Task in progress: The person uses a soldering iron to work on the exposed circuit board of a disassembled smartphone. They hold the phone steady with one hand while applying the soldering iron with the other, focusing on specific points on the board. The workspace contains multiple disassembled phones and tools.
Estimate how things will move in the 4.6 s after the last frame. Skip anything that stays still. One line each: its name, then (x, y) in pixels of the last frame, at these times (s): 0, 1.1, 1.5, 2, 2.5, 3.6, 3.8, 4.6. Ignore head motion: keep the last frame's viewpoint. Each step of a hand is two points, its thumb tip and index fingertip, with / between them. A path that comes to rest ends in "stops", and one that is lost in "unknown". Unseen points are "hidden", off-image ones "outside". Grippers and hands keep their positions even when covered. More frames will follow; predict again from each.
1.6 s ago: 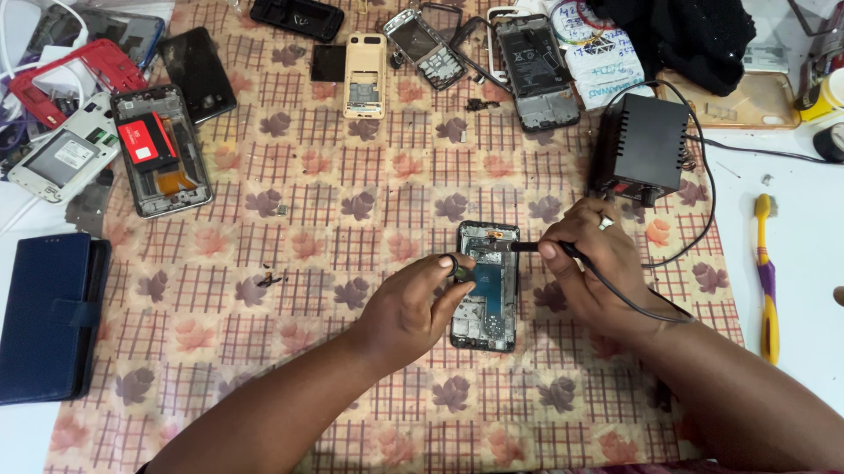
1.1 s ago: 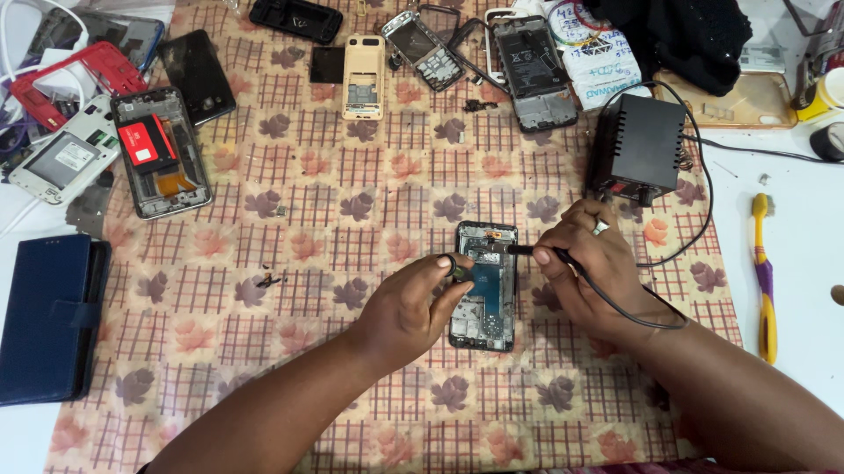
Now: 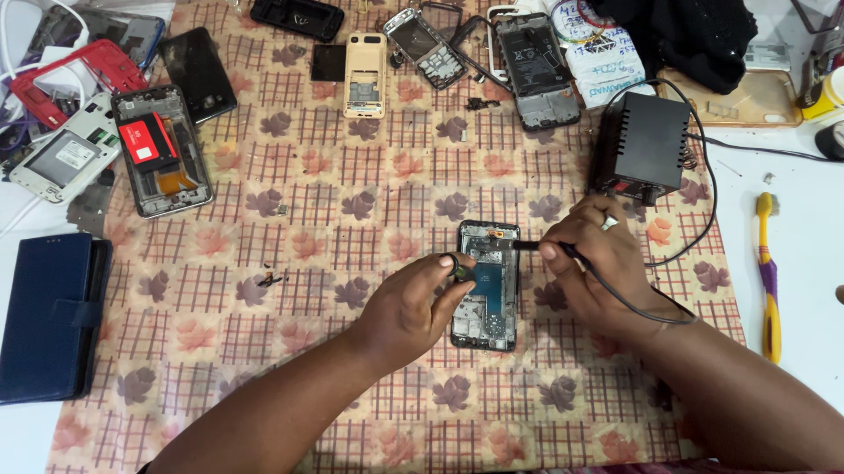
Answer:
right hand: (544, 244)/(553, 241) (542, 244)/(553, 241) (547, 242)/(557, 239) (544, 244)/(555, 240) (534, 268)/(545, 266) (544, 252)/(551, 246) stops

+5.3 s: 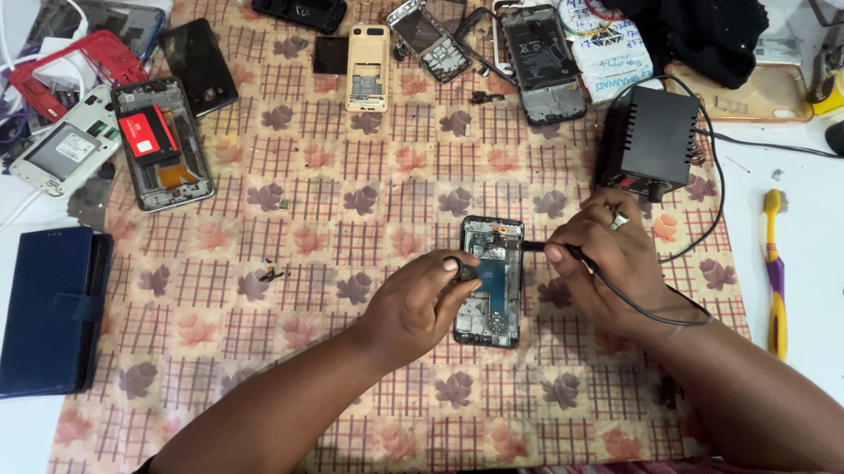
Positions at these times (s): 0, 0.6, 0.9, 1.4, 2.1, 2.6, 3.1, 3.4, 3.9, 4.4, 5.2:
right hand: (549, 249)/(558, 243) (554, 243)/(563, 240) (551, 244)/(561, 241) (548, 253)/(557, 245) (551, 245)/(559, 240) (548, 249)/(559, 243) (548, 248)/(556, 242) (547, 250)/(554, 244) (544, 256)/(553, 251) (562, 236)/(569, 235) (561, 231)/(572, 228)

